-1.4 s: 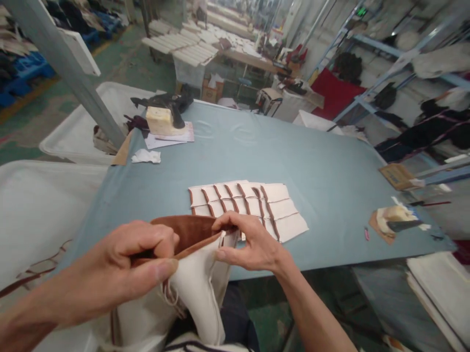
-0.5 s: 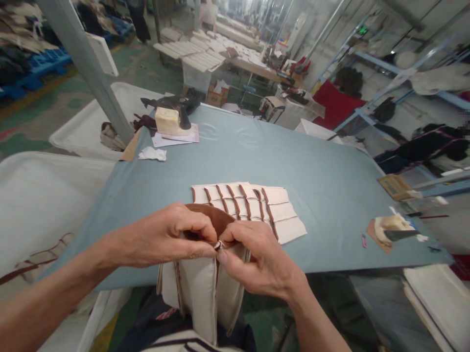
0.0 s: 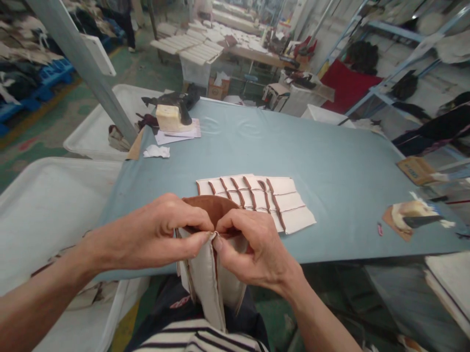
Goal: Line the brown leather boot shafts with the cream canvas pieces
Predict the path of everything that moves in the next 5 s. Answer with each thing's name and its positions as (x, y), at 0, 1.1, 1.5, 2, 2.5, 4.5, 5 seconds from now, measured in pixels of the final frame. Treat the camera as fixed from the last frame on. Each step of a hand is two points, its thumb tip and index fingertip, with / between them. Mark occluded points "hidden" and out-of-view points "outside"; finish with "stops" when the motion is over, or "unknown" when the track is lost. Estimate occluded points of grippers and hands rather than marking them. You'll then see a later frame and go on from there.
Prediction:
brown leather boot shaft with cream canvas lining: (211, 266) (221, 295) (215, 290) (216, 281) (227, 273) (212, 256) (222, 262)
left hand: (203, 232)/(205, 249) (217, 249)/(207, 263) (205, 239)/(200, 258) (202, 239)/(211, 247) (212, 237)/(221, 242) (206, 253)/(185, 268) (175, 229)/(167, 241)
right hand: (219, 238)/(223, 244) (226, 249)/(226, 257) (224, 246)/(223, 250) (218, 246)/(221, 245) (226, 240)/(226, 240) (226, 248)/(219, 264) (238, 246)/(250, 252)

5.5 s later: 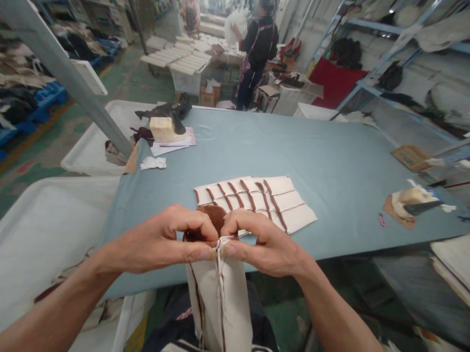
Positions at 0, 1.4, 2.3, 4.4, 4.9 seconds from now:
brown leather boot shaft with cream canvas lining: (219, 284) (218, 311) (216, 298) (111, 250) (152, 243)
left hand: (214, 252)/(208, 259) (216, 268)/(196, 281) (210, 247)/(208, 263) unknown
right hand: (216, 249)/(228, 252) (216, 261)/(226, 264) (212, 247)/(220, 249) (162, 231)/(163, 230) (194, 240)/(196, 236)

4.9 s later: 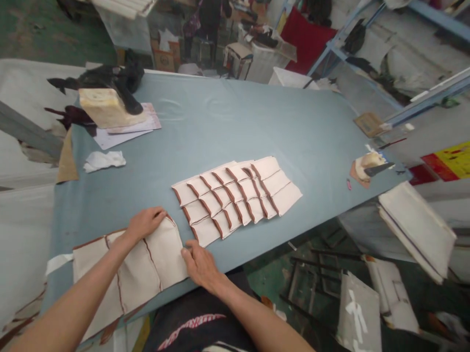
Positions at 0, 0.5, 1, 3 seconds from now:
brown leather boot shaft with cream canvas lining: (128, 274) (135, 264) (174, 258) hidden
left hand: (169, 214)/(163, 216) (166, 211)/(159, 215) (215, 248)/(204, 249) unknown
right hand: (184, 251)/(185, 243) (220, 241)/(221, 228) (250, 234)/(244, 219) unknown

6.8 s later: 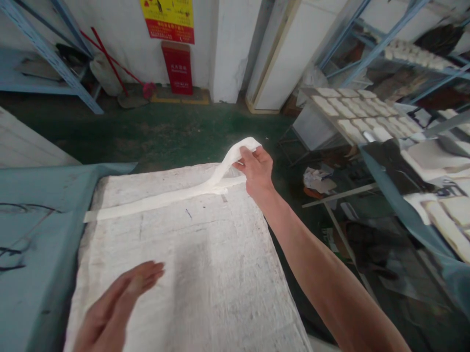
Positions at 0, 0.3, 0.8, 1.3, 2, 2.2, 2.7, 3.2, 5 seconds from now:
bunch of white fabric strips: (184, 194) (206, 187) (214, 185) (217, 186) (204, 188) (203, 188) (200, 188) (195, 192) (95, 140)
right hand: (240, 145)/(244, 149) (253, 151)/(256, 155) (259, 155)/(262, 159) (263, 161)/(266, 165) (250, 191)/(249, 199) (219, 206)/(215, 209) (199, 185)/(199, 188) (200, 179)/(196, 183) (45, 137)/(20, 151)

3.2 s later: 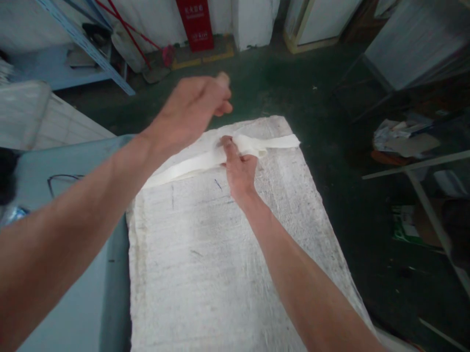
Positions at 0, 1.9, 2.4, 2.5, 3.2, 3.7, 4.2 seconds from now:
bunch of white fabric strips: (220, 156) (4, 106) outside outside hidden hidden hidden
right hand: (224, 137)/(220, 144) outside unknown

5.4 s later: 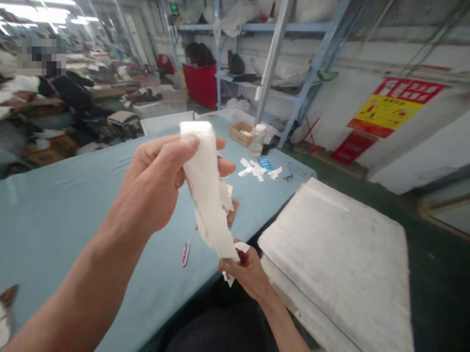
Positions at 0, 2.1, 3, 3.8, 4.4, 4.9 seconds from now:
bunch of white fabric strips: (211, 200) outside (126, 297) (129, 262) (106, 264) (103, 268)
right hand: (217, 261)/(220, 257) (59, 320)/(68, 289) (126, 334)/(133, 338) (137, 295)/(150, 279) (118, 233)/(123, 243) (132, 209)/(137, 216)

